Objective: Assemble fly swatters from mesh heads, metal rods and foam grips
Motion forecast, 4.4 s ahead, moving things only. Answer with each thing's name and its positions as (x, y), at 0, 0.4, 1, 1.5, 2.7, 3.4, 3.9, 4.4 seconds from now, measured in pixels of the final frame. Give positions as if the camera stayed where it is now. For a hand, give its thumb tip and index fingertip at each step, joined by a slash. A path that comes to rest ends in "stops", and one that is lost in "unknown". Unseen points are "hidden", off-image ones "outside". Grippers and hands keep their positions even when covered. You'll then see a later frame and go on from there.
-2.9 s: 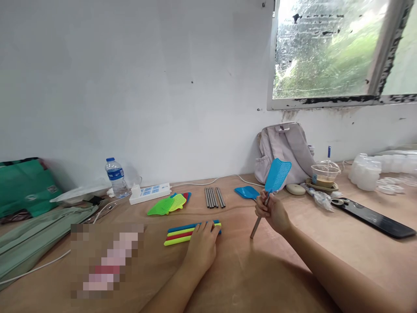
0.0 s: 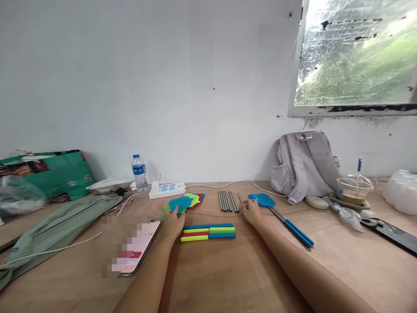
blue mesh swatter head: (261, 200) (261, 200) (261, 200) (261, 200) (271, 183) (268, 197) (265, 200) (257, 194)
metal rod: (277, 215) (277, 215) (277, 215) (277, 215) (253, 207) (257, 221) (252, 223) (250, 218)
blue foam grip: (297, 233) (297, 233) (297, 233) (297, 233) (238, 221) (246, 240) (241, 244) (243, 238)
left hand: (183, 211)/(178, 207) (183, 212)/(180, 208) (183, 213)/(180, 211) (182, 214)/(181, 212) (236, 234)/(233, 226) (245, 242)/(251, 259) (239, 241)/(242, 258) (240, 233)/(245, 250)
right hand: (239, 203)/(240, 199) (238, 212)/(234, 206) (236, 212)/(231, 210) (254, 212)/(245, 207) (246, 208)/(245, 207) (255, 201)/(257, 217) (253, 202)/(255, 219) (251, 196)/(252, 211)

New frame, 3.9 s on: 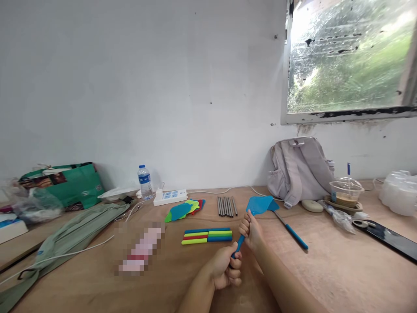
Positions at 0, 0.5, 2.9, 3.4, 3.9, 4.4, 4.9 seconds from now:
blue mesh swatter head: (259, 204) (253, 199) (238, 192) (248, 186) (257, 196) (252, 199) (267, 172)
metal rod: (246, 226) (244, 222) (232, 219) (237, 218) (239, 223) (246, 224) (268, 218)
blue foam grip: (238, 247) (240, 241) (229, 235) (232, 234) (233, 234) (238, 262) (208, 265)
left hand: (235, 244)/(237, 258) (236, 235)/(240, 251) (228, 240)/(231, 250) (233, 240)/(236, 252) (233, 242)/(238, 237) (243, 236)/(244, 247) (211, 267)/(213, 279)

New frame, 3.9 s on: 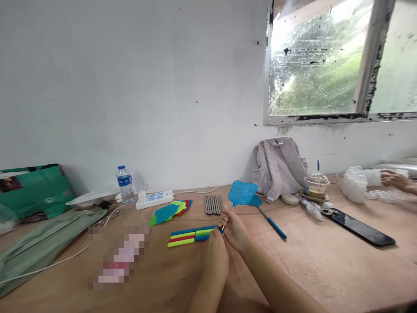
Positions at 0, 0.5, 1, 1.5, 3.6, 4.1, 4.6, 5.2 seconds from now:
blue mesh swatter head: (242, 193) (238, 196) (251, 170) (230, 188) hidden (154, 207) (176, 203) (168, 206)
metal rod: (226, 220) (233, 221) (253, 213) (250, 234) hidden (246, 205) (247, 219) (233, 200)
blue foam grip: (220, 231) (226, 259) (196, 264) (185, 247) hidden (180, 216) stops
left hand: (220, 239)/(225, 234) (230, 233)/(231, 243) (198, 266)/(201, 279) (187, 250)/(198, 248) unknown
right hand: (224, 205)/(226, 214) (223, 208)/(222, 211) (239, 187)/(250, 192) (238, 215)/(240, 209) unknown

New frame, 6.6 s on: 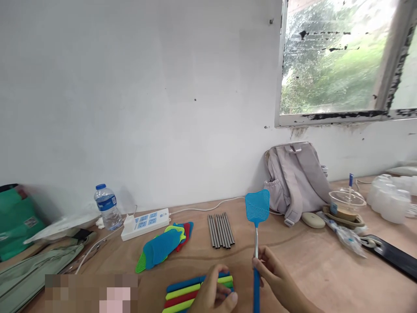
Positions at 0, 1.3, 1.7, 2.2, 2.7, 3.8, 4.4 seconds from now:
blue mesh swatter head: (257, 206) (292, 194) (275, 194) (223, 208) (177, 257) hidden (155, 267)
metal rod: (257, 244) (262, 232) (259, 237) (259, 251) (248, 249) (259, 237) (242, 222)
blue foam grip: (257, 290) outside (227, 300) outside stops
left hand: (236, 292)/(236, 277) (231, 310)/(234, 310) (229, 307)/(235, 296) (223, 275)/(234, 260) (220, 255)/(211, 261) unknown
right hand: (255, 256)/(255, 262) (264, 206)/(273, 222) (256, 210)/(266, 223) (235, 226)/(239, 236) (223, 260)/(223, 264) (254, 215)/(257, 226) (241, 230)/(236, 219)

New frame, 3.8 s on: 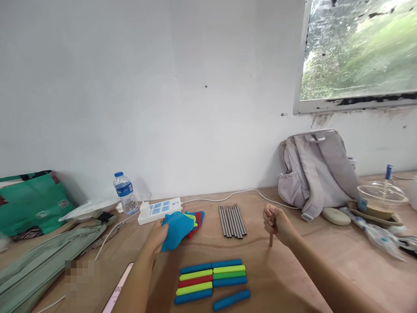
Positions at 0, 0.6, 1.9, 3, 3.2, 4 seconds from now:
blue foam grip: (194, 296) (194, 296) (203, 295) (203, 303) stops
metal rod: (272, 229) (253, 214) hidden hidden hidden hidden
blue foam grip: (231, 300) (231, 300) (224, 295) (225, 301) (226, 300) (229, 299)
right hand: (268, 206)/(270, 218) (252, 221)/(247, 211) (228, 298)/(216, 269) (227, 309)/(216, 274) (228, 309)/(217, 275) (230, 312)/(216, 273)

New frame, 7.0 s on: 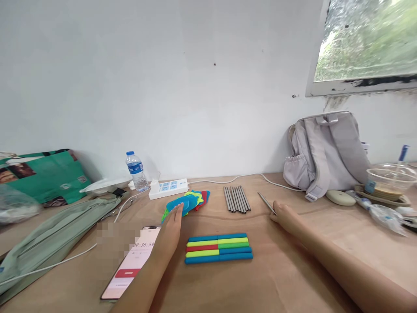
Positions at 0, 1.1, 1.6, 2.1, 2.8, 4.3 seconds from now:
blue mesh swatter head: (177, 207) (218, 235) (212, 239) (215, 249) (217, 255) (311, 187)
metal rod: (268, 205) (266, 238) (264, 241) (268, 248) (269, 254) (281, 227)
left hand: (172, 223)/(184, 206) (209, 222)/(204, 218) (213, 228)/(201, 218) (215, 241)/(201, 226) (217, 248)/(204, 234) (231, 258)/(239, 257)
right hand: (273, 214)/(272, 214) (275, 242)/(280, 252) (274, 245)/(273, 249) (278, 253)/(277, 259) (276, 258)/(280, 268) (280, 226)/(278, 229)

